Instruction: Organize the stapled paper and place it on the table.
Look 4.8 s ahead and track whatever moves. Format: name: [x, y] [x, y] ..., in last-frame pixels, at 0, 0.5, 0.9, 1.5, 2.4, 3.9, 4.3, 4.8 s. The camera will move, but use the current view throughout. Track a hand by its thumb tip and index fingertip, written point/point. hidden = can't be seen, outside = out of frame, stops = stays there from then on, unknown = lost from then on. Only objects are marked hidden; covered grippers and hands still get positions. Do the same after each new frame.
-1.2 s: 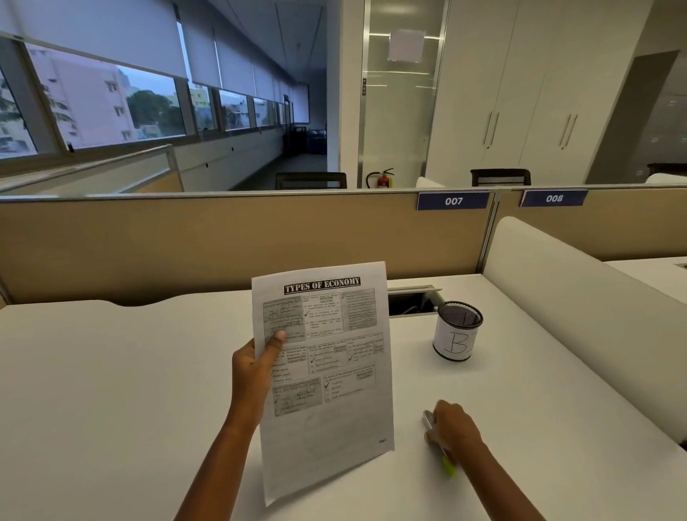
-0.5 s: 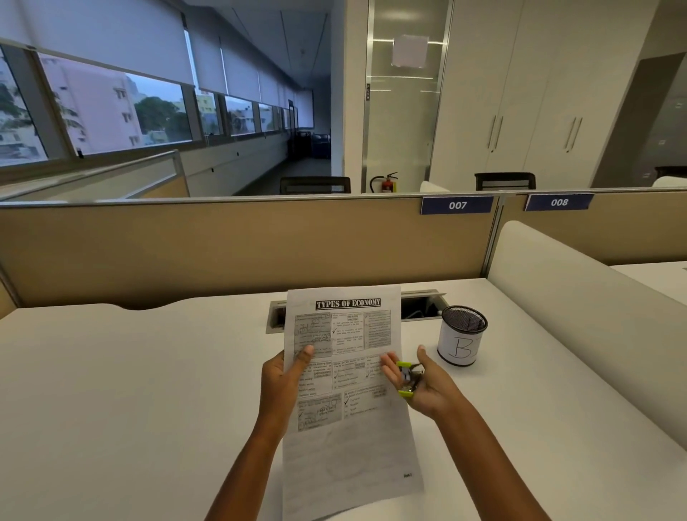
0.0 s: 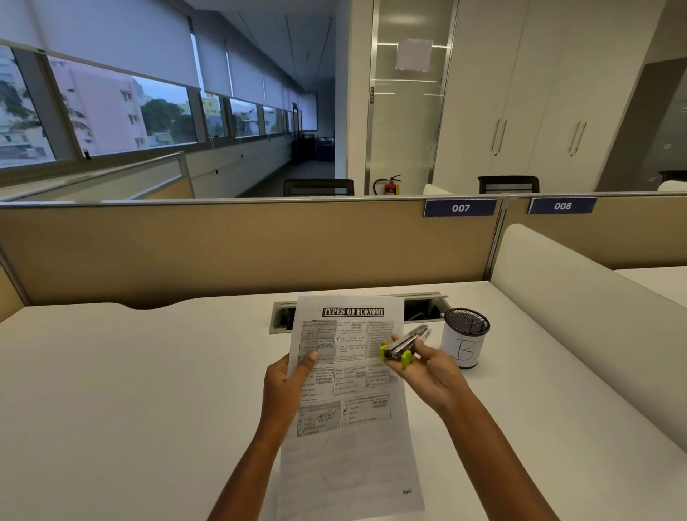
printed paper sheets: [349, 403] [354, 411] [357, 413] [360, 419] [365, 411] [338, 427] [342, 422] [346, 409]
silver and green stapler: [405, 346] [396, 347] [372, 339] [374, 304] [363, 285] [415, 342] [436, 415] [446, 424]
left hand: [315, 353]/[319, 352] [319, 356]/[323, 354] [321, 355]/[327, 354] [329, 359]/[335, 358] [342, 357]/[348, 353] [298, 330]/[303, 333] [290, 330]/[298, 335] [282, 320]/[294, 324]
right hand: [409, 340]/[388, 338] [411, 303]/[386, 320] [373, 327]/[364, 326] [377, 299]/[364, 293] [351, 296]/[350, 276] [405, 338]/[413, 332] [436, 410]/[442, 411] [398, 403]/[386, 397]

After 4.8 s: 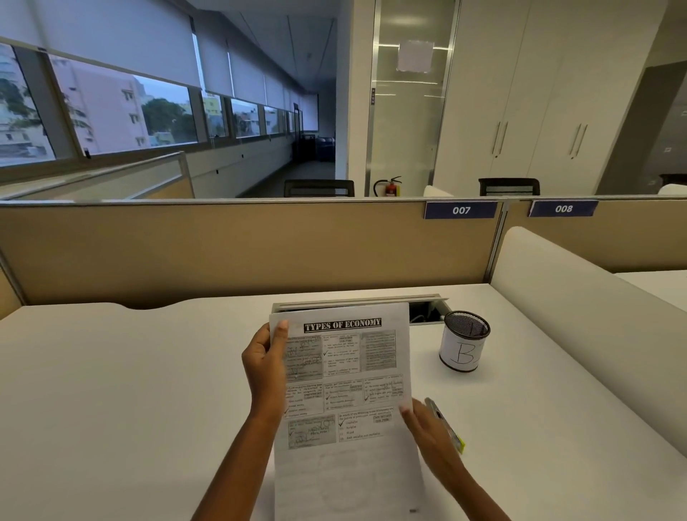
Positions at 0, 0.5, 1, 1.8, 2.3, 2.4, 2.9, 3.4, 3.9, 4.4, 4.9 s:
printed paper sheets: [345, 414] [334, 369] [262, 356] [210, 347] [219, 337] stops
silver and green stapler: [445, 425] [445, 425] [445, 425] [445, 425] [445, 425] [445, 425] [445, 425] [445, 425] [427, 415] [316, 367] hidden
left hand: [281, 323]/[293, 327] [280, 386]/[283, 381] [196, 399]/[210, 390] [152, 376]/[159, 369] [181, 368]/[176, 361] [185, 366]/[177, 357] [221, 361]/[211, 365] [254, 394]/[245, 416] [251, 402]/[239, 432] [218, 375]/[213, 399] [207, 362]/[197, 376]
right hand: [397, 407]/[385, 401] [385, 399]/[382, 391] [308, 369]/[312, 366] [252, 359]/[254, 349] [249, 357]/[257, 345] [249, 357]/[257, 343] [270, 375]/[279, 355] [412, 412]/[415, 392] [431, 415]/[425, 392] [318, 367]/[315, 348] [283, 352]/[286, 335]

